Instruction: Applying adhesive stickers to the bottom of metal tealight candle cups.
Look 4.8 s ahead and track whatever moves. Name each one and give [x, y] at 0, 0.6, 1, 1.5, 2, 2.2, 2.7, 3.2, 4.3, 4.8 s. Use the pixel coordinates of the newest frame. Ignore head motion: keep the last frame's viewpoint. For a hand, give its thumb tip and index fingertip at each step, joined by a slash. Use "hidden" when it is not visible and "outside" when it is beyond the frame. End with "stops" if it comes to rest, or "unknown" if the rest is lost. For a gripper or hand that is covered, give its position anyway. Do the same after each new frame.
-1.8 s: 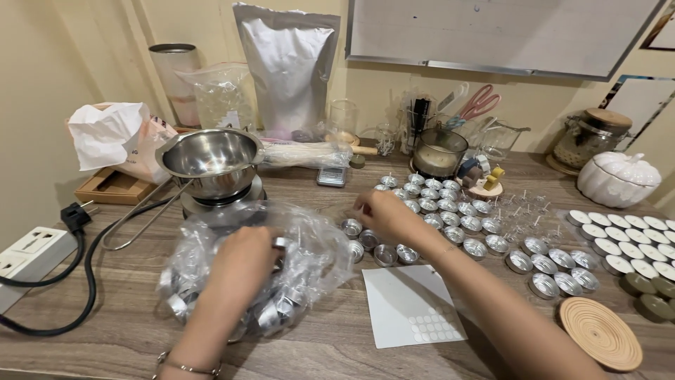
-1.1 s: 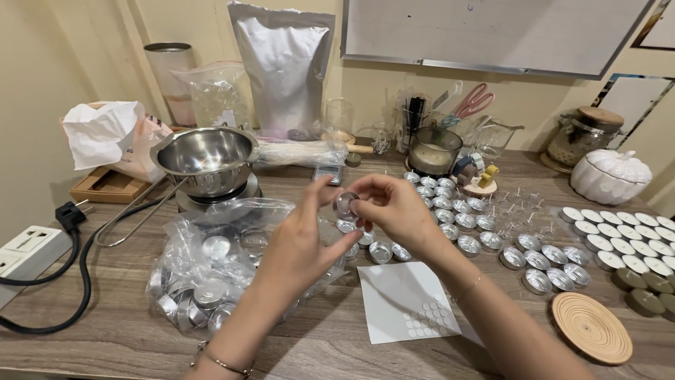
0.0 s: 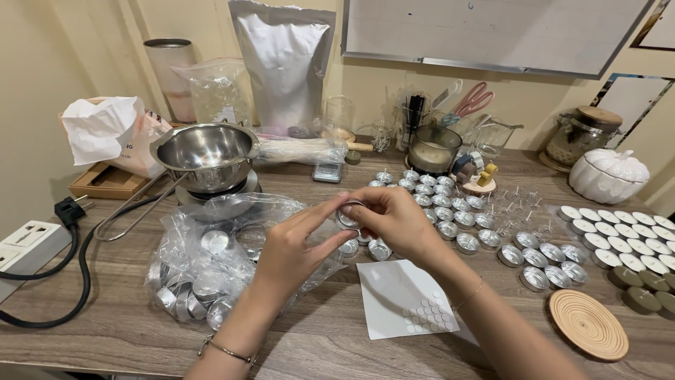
metal tealight cup: [349, 213] [339, 216] [360, 184] [355, 212] [352, 217] [352, 217] hidden hidden hidden hidden
metal tealight cup: hidden hidden hidden hidden hidden hidden [274, 222] [338, 204] [352, 208] [352, 209]
left hand: [353, 238]/[345, 193] [348, 235]/[340, 189] [282, 200]/[276, 203] [266, 259]/[275, 243] [255, 256]/[261, 247] [254, 260]/[263, 244] [266, 208]/[266, 193] [325, 209]/[332, 191] [346, 225]/[343, 203] [346, 223]/[342, 200]
right hand: [346, 214]/[340, 215] [343, 211]/[330, 213] [359, 185]/[364, 178] [359, 210]/[353, 205] [359, 205]/[349, 199] [352, 207]/[345, 200] [307, 222]/[303, 212] [347, 207]/[339, 208] [357, 215]/[353, 211] [354, 216]/[358, 211]

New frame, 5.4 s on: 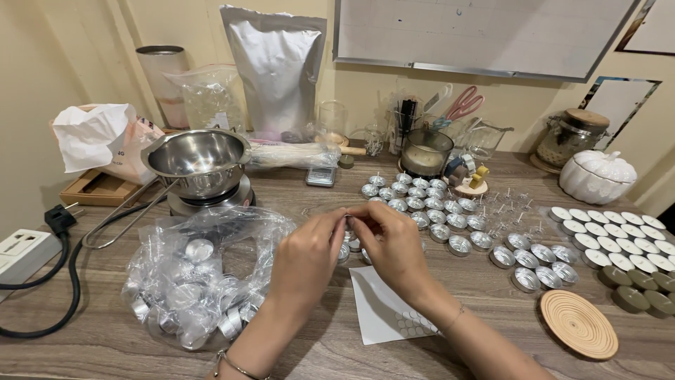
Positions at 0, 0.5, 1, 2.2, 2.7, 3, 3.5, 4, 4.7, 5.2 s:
metal tealight cup: [346, 218] [339, 216] [340, 216] [337, 225] [342, 218] [342, 218] [342, 221] [351, 230] [351, 225] [334, 202]
left hand: [342, 225]/[341, 214] [332, 217]/[331, 208] [334, 220]/[330, 214] [333, 228]/[326, 220] [339, 224]/[330, 221] [337, 224]/[329, 221] [338, 224]/[328, 222] [352, 251]/[358, 210] [352, 246]/[352, 200] [221, 255]/[225, 249]
right hand: [352, 220]/[350, 214] [345, 219]/[342, 222] [347, 219]/[347, 215] [344, 231]/[348, 211] [350, 228]/[352, 207] [351, 227]/[352, 206] [350, 231]/[351, 206] [360, 232]/[357, 216] [350, 230]/[355, 227] [332, 201]/[334, 197]

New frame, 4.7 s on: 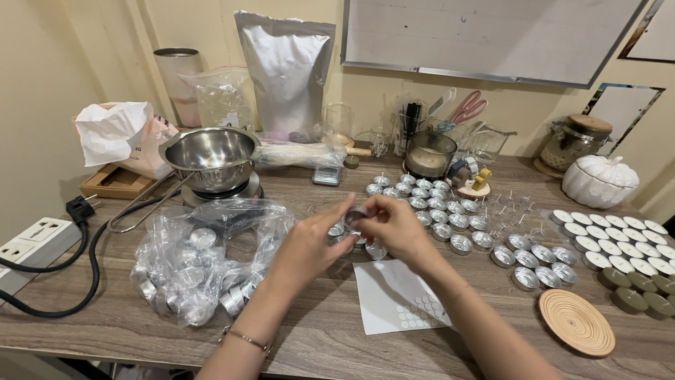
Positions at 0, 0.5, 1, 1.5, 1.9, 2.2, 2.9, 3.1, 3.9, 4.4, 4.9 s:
metal tealight cup: [355, 218] [339, 198] [332, 205] [328, 214] stops
metal tealight cup: hidden hidden hidden [257, 247] [314, 200] [331, 202] [351, 202] [351, 206] stops
metal tealight cup: hidden hidden hidden hidden hidden hidden hidden [284, 250] [279, 226] [331, 231] [343, 223]
left hand: [357, 239]/[357, 195] [233, 246]/[236, 240] [270, 250]/[276, 233] [257, 236]/[266, 228] [308, 196]/[312, 186] [326, 208]/[325, 196] [273, 253]/[278, 236] [289, 263]/[296, 242] [271, 238]/[273, 224] [333, 252]/[334, 218] [346, 240]/[346, 205]
right hand: [355, 224]/[360, 221] [338, 198]/[340, 194] [332, 213]/[326, 203] [343, 203]/[343, 197] [311, 219]/[314, 203] [338, 205]/[337, 199] [355, 196]/[352, 195] [352, 204]/[349, 202] [299, 233]/[291, 234] [336, 231]/[333, 230] [343, 221]/[349, 213]

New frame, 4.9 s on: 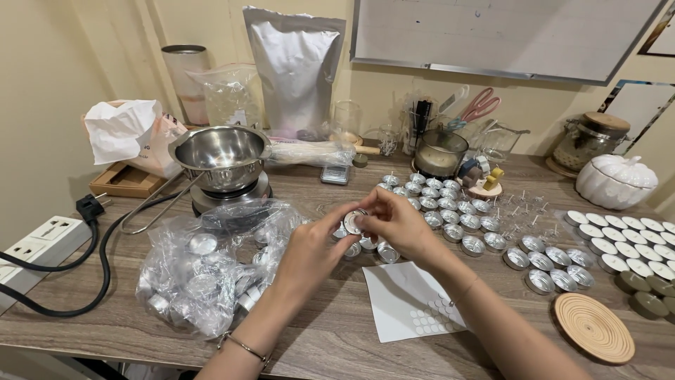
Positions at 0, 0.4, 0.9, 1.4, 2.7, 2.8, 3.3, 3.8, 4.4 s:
clear plastic bag of tealight cups: [219, 269] [219, 269] [219, 269] [219, 269] [219, 269] [219, 269] [219, 269] [219, 269] [202, 275]
metal tealight cup: [355, 222] [358, 209] [377, 221] hidden hidden hidden hidden hidden hidden
metal tealight cup: hidden hidden hidden [244, 221] [325, 203] [328, 202] [338, 207] [339, 209] [322, 212]
left hand: [360, 239]/[360, 203] [322, 223]/[318, 207] [258, 262]/[258, 258] [240, 219]/[236, 216] [323, 203]/[318, 198] [322, 203]/[319, 198] [339, 210]/[338, 193] [335, 207]/[329, 212] [296, 245]/[289, 233]
right hand: [356, 220]/[362, 212] [361, 202]/[362, 203] [376, 219]/[373, 213] [374, 220]/[367, 212] [336, 204]/[332, 198] [336, 204]/[332, 198] [345, 202]/[347, 202] [347, 212]/[348, 201] [328, 202]/[329, 202]

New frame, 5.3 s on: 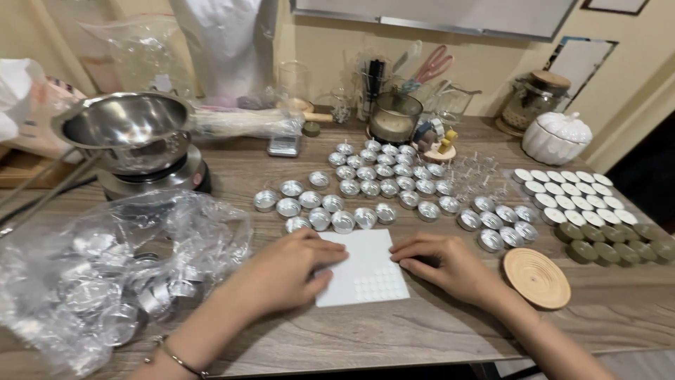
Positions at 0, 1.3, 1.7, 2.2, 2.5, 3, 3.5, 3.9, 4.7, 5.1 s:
left hand: [328, 276]/[341, 256] [336, 297]/[350, 265] stops
right hand: [406, 267]/[396, 260] [406, 273]/[389, 265] [410, 277]/[394, 272] [419, 287]/[403, 288] [418, 291]/[400, 294] [405, 288]/[388, 283] [393, 278]/[377, 270] [396, 285]/[378, 280] [396, 302]/[376, 299] [393, 291]/[371, 284]

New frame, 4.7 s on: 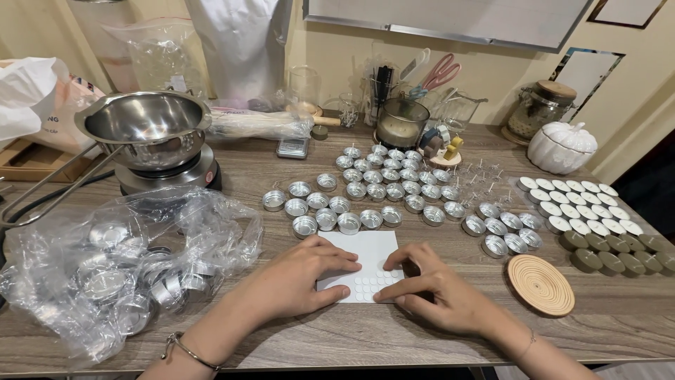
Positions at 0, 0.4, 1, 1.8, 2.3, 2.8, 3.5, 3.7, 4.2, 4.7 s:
white sheet of round stickers: [362, 267] [362, 267] [362, 267] [362, 267] [378, 267] stops
metal tealight cup: [299, 189] [299, 189] [299, 189] [299, 189] [299, 189] [299, 189] [281, 173] [281, 170] stops
metal tealight cup: [326, 182] [326, 182] [326, 182] [326, 182] [326, 182] [322, 172] [296, 168] stops
metal tealight cup: [326, 218] [326, 218] [326, 218] [326, 218] [326, 218] [326, 218] [326, 218] [326, 218] [323, 215] [308, 202]
left hand: [345, 295]/[356, 267] [345, 295]/[355, 267] [345, 295]/[356, 267] [346, 295]/[355, 267] [343, 257]/[343, 225] [296, 197]/[290, 179] [277, 195]/[276, 164] [277, 194]/[275, 163] [300, 217]/[324, 204] [296, 208]/[300, 203]
right hand: [403, 304]/[383, 300] [400, 293]/[379, 286] [393, 298]/[371, 291] [384, 301]/[363, 292] [397, 287]/[382, 279] [333, 184]/[324, 167] [296, 186]/[284, 165] [304, 178]/[294, 163] [370, 205]/[356, 197] [347, 208]/[341, 203]

